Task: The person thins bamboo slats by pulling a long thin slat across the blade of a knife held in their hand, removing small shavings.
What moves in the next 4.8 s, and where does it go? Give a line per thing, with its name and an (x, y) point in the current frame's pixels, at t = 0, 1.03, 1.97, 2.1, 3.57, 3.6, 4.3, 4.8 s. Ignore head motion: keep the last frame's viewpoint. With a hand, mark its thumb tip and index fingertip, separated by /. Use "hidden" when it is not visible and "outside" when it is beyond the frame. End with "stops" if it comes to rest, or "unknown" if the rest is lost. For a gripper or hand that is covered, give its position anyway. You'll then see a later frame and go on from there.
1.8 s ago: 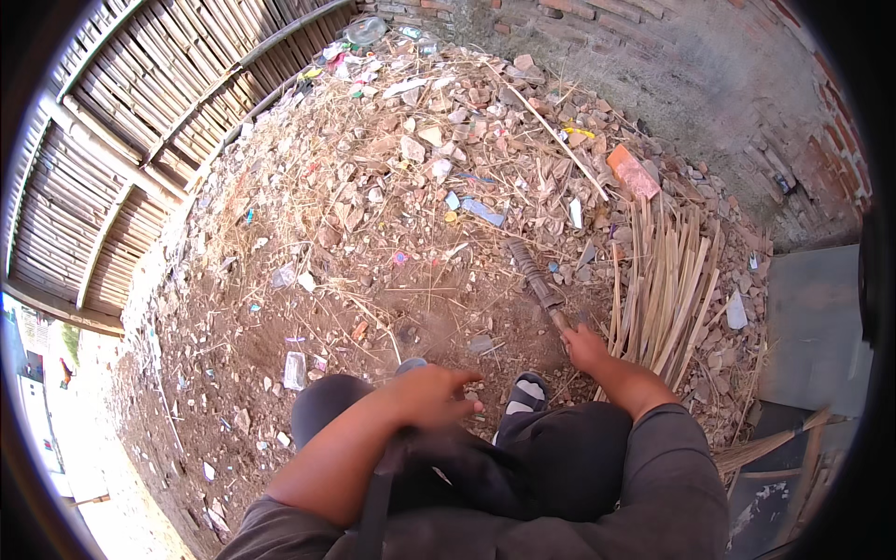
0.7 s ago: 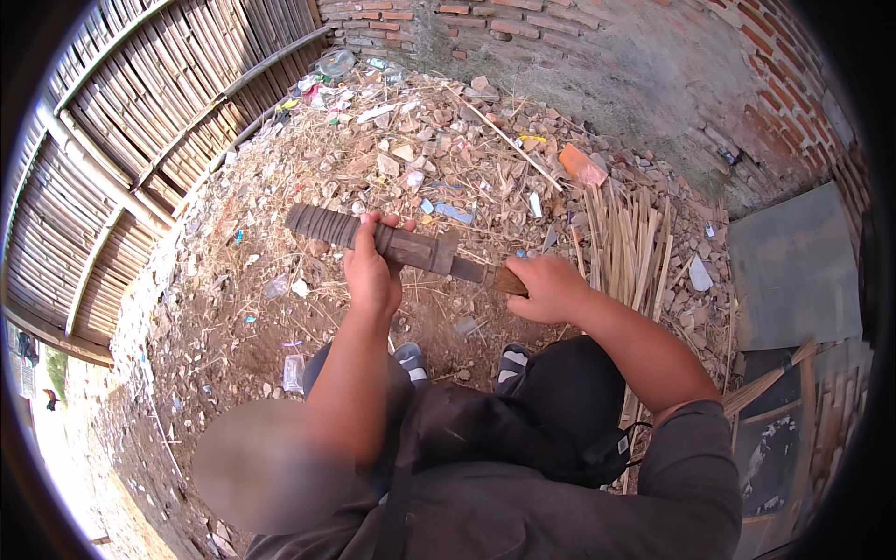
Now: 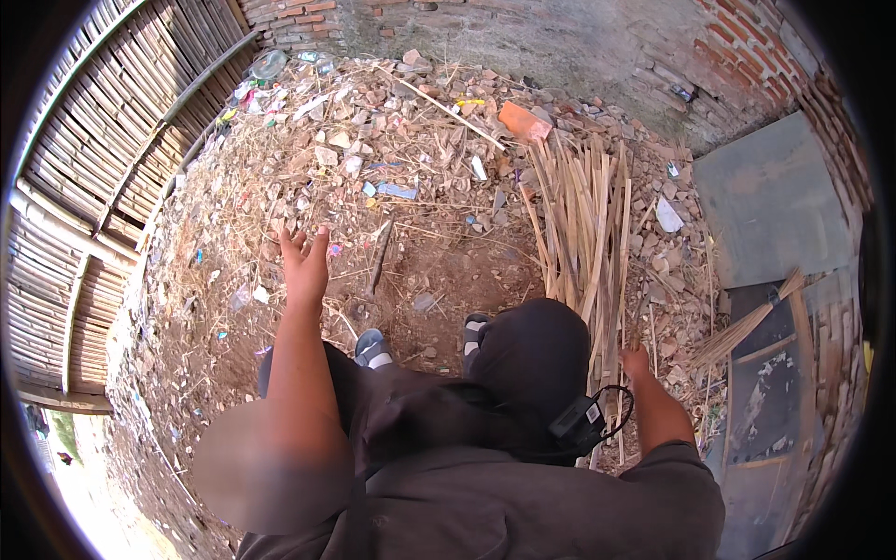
machete with wooden handle: (533, 261) (642, 306) (515, 161) (471, 171) (408, 123) (405, 127) (329, 223) (348, 201)
long thin bamboo slat: hidden (645, 343) (471, 203) (417, 208) (266, 244) (266, 254) (311, 320) (323, 330)
left hand: (325, 227)/(285, 230) (343, 222)/(330, 216) (348, 248)/(206, 230) (284, 282)/(164, 280) (266, 414)/(262, 424) (272, 424)/(269, 434) (294, 424)/(282, 435) (299, 424)/(283, 434)
right hand: (620, 350)/(626, 345) (649, 364)/(657, 355) (607, 256)/(607, 234) (564, 242)/(560, 218) (432, 193)/(433, 184) (426, 206)/(427, 197) (398, 265)/(392, 240) (416, 243)/(419, 224)

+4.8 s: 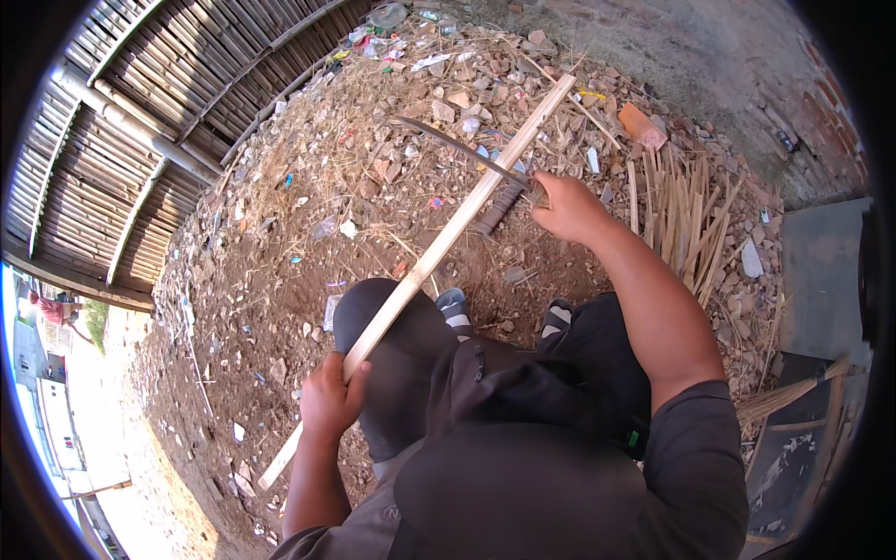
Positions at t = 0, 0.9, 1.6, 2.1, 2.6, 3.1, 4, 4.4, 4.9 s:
machete with wooden handle: (473, 154) (499, 132) (422, 269) (423, 271) (433, 247) (442, 242) (461, 183) (469, 168) (469, 159)
long thin bamboo slat: (417, 276) (402, 262) (406, 280) (408, 279) (398, 274) (403, 285) (412, 289) (414, 268) (402, 265)
left hand: (365, 365)/(344, 372) (356, 357)/(338, 365) (349, 367)/(332, 373) (345, 366)/(325, 370) (346, 369)/(330, 374) (346, 367)/(328, 373) (359, 369)/(343, 380) (357, 359)/(339, 363) (359, 352)/(342, 360)
right hand: (533, 211)/(538, 194) (540, 191)/(544, 177) (499, 262)/(492, 242) (500, 266)/(497, 249) (512, 242)/(504, 223) (517, 251)/(508, 234) (521, 224)/(518, 208) (522, 222)/(525, 203) (522, 208)/(525, 192)

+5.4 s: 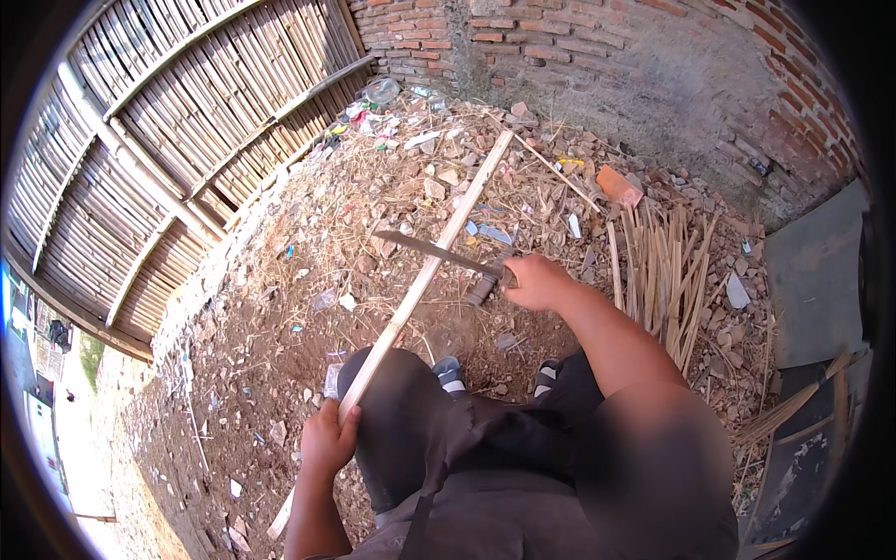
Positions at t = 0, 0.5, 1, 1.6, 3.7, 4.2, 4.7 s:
machete with wooden handle: (451, 256) (471, 246) (467, 231) (430, 325) (495, 219) stops
long thin bamboo slat: (396, 323) (421, 337) (413, 331) (416, 351) (447, 315) (456, 312) (458, 309)
right hand: (506, 292)/(505, 274) (524, 287)/(521, 272) (519, 280)/(522, 267) (499, 320)/(498, 303) (480, 272)/(485, 274) stops

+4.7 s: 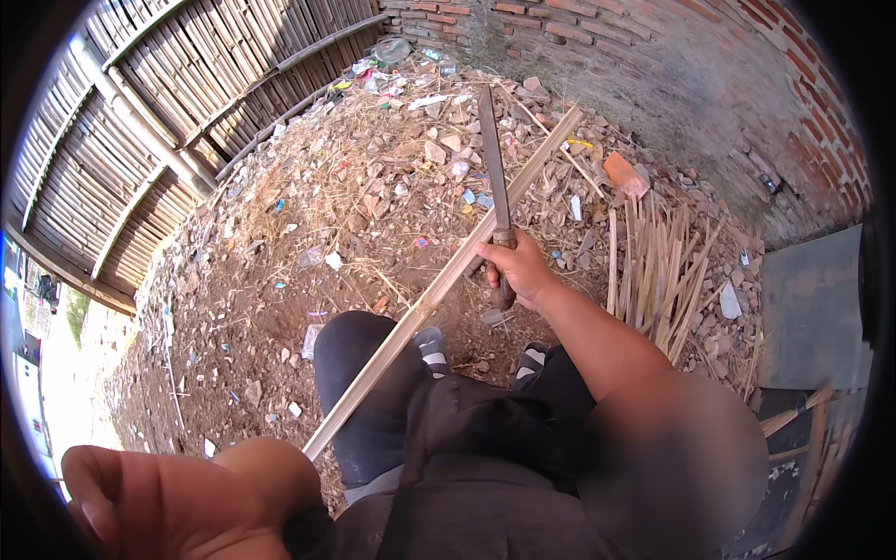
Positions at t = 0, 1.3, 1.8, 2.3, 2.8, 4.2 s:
machete with wooden handle: (498, 190) (414, 294) (411, 298) (418, 294) (416, 273) (427, 228)
long thin bamboo slat: (445, 280) (401, 305) (396, 309) (398, 309) (389, 317) (385, 313)
right hand: (478, 246)/(482, 245) (481, 306)/(487, 287) (484, 308)/(487, 287) (490, 299)/(490, 277) (487, 300)/(492, 281) (483, 287)/(486, 271)

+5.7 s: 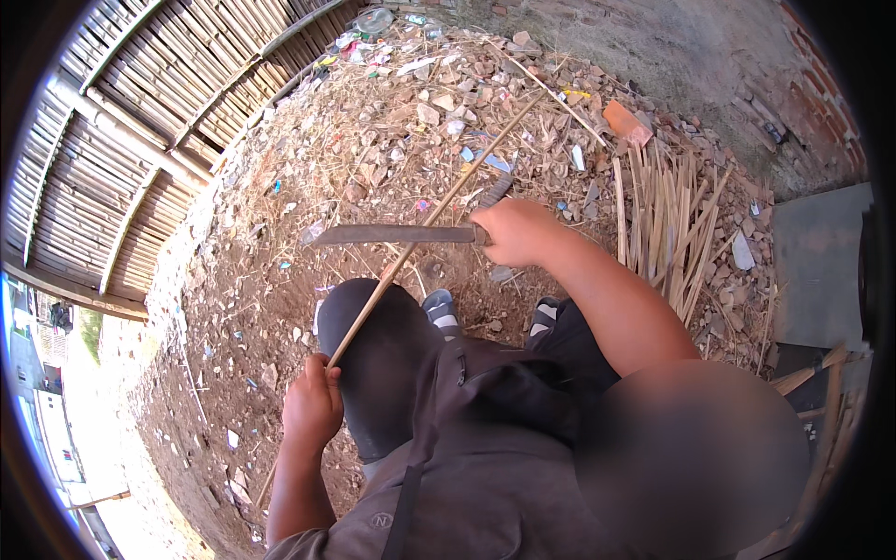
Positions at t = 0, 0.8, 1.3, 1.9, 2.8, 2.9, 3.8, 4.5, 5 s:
machete with wooden handle: (416, 234) (466, 161) (460, 162) (429, 231) (429, 236) (412, 269) (412, 258) (440, 175) (419, 207)
right hand: (494, 248)/(487, 234) (527, 212)/(526, 199) (521, 213)/(520, 196) (505, 233)/(498, 216) (506, 250)/(496, 232) (488, 271)/(475, 250) (497, 256)/(491, 239) (504, 232)/(501, 213) (503, 233)/(494, 216)

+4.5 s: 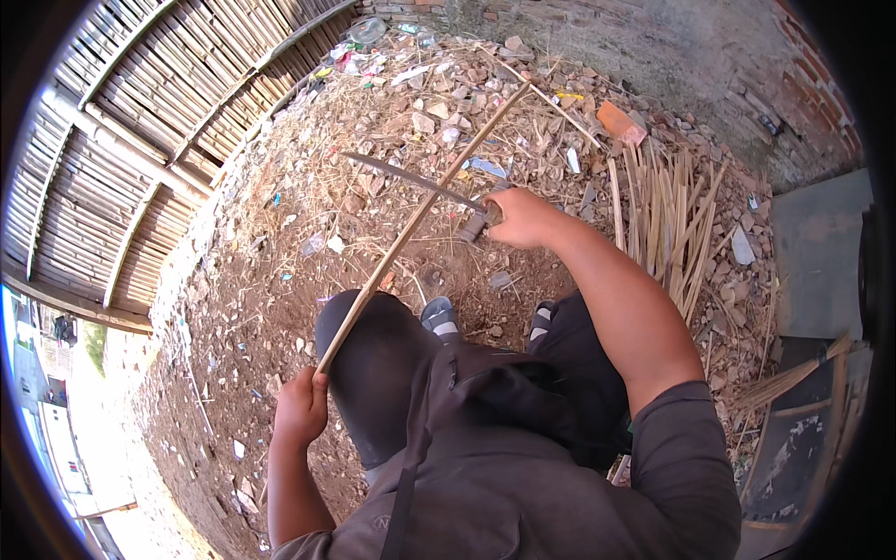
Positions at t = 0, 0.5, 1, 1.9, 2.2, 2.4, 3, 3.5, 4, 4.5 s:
machete with wooden handle: (428, 185) (409, 217) (405, 262) (419, 247) (480, 149) (423, 240) (428, 235) (424, 242) (422, 243) (438, 182)
long thin bamboo slat: (372, 284) (372, 280) (373, 278) (379, 288) (378, 284) (378, 282) (383, 288) (384, 301) (383, 298) (376, 286)
left hand: (322, 373)/(317, 385) (322, 372)/(316, 384) (321, 371)/(317, 380) (319, 378)/(314, 383) (320, 377)/(314, 385) (320, 380)/(314, 387) (316, 395)/(313, 400) (315, 398)/(309, 407) (319, 397)/(313, 407) (320, 387)/(317, 394)
right hand: (494, 237)/(491, 219) (493, 238)/(484, 222) (485, 247)/(474, 230) (496, 239)/(489, 223) (521, 201)/(529, 188) (496, 237)/(498, 219) (503, 236)/(500, 220) (495, 252)/(497, 230) (499, 248)/(497, 221) (493, 228)/(494, 213)

